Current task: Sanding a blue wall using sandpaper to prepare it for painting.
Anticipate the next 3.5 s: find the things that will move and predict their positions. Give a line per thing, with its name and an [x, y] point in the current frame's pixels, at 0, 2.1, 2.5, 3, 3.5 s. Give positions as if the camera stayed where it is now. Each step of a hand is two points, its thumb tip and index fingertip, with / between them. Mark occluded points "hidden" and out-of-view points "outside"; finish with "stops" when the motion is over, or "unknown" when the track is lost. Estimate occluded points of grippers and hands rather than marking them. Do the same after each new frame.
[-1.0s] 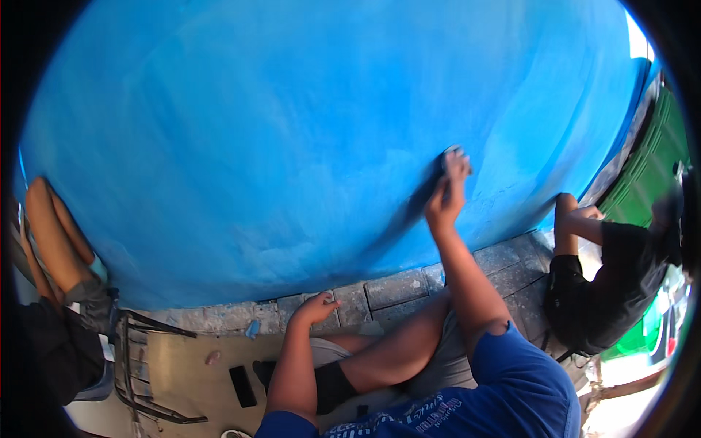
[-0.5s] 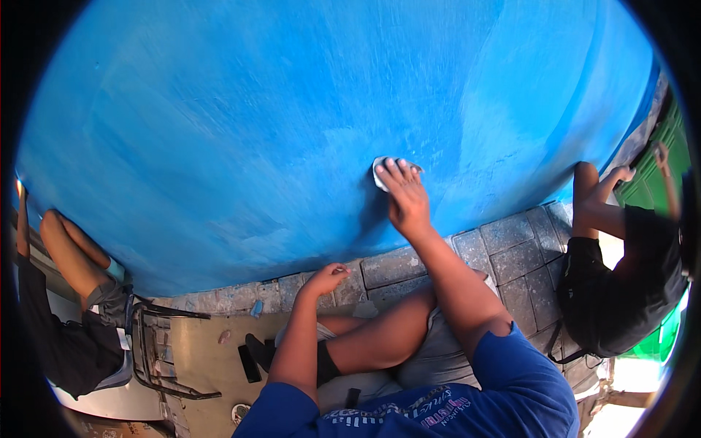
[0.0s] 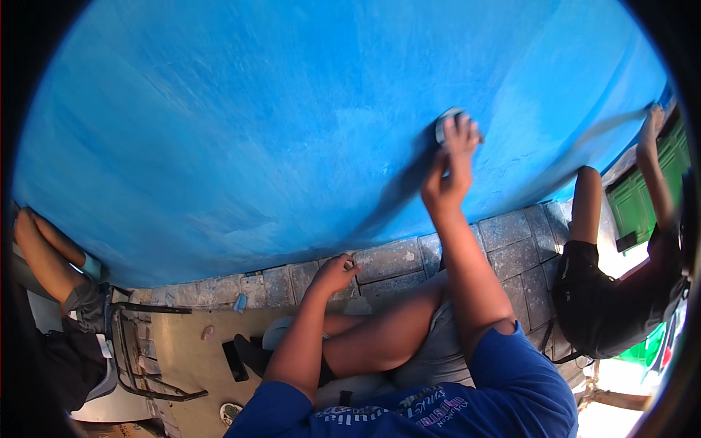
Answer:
folded grey sandpaper: [452, 125] hidden hidden [377, 181] [337, 226]
left hand: [361, 267]/[350, 261] [366, 283]/[352, 270] [365, 282]/[352, 269] [354, 251]/[350, 238] [327, 235]/[331, 231]

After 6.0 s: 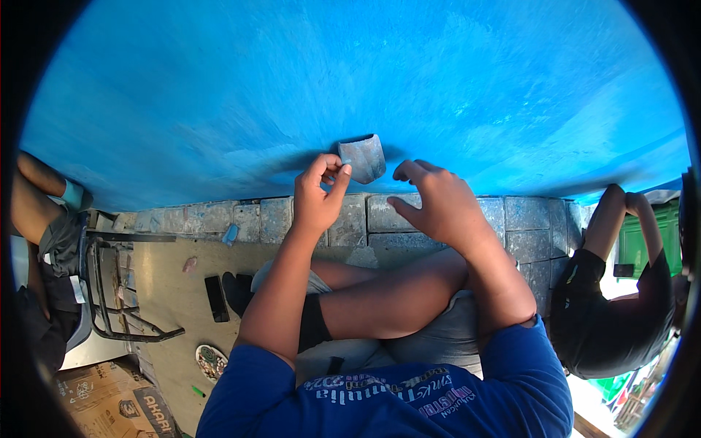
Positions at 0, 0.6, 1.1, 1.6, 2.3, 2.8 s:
folded grey sandpaper: [363, 158] [363, 158] [363, 160] [363, 164] [329, 174] [371, 163]
left hand: [350, 167]/[342, 166] [350, 168]/[341, 167] [351, 169]/[343, 168] [352, 170]/[343, 169] [308, 178]/[303, 180] [354, 160]/[352, 158]
right hand: [402, 197]/[408, 175] [501, 126]/[440, 144] [510, 126]/[403, 117] unknown

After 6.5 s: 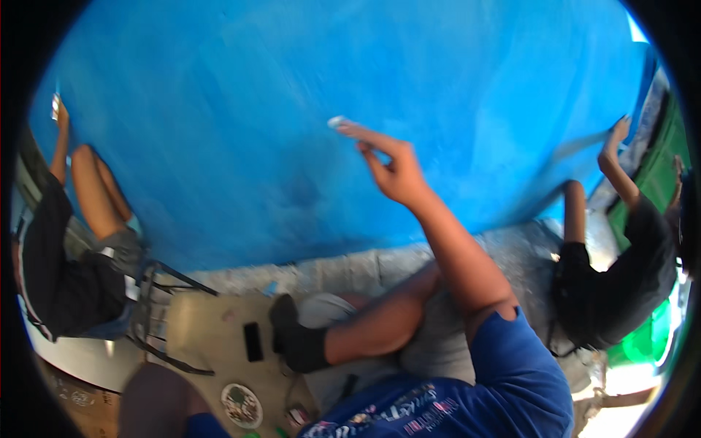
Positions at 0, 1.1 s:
folded grey sandpaper: [341, 125] [459, 129]
right hand: [366, 147]/[347, 129] [456, 145]/[455, 125]

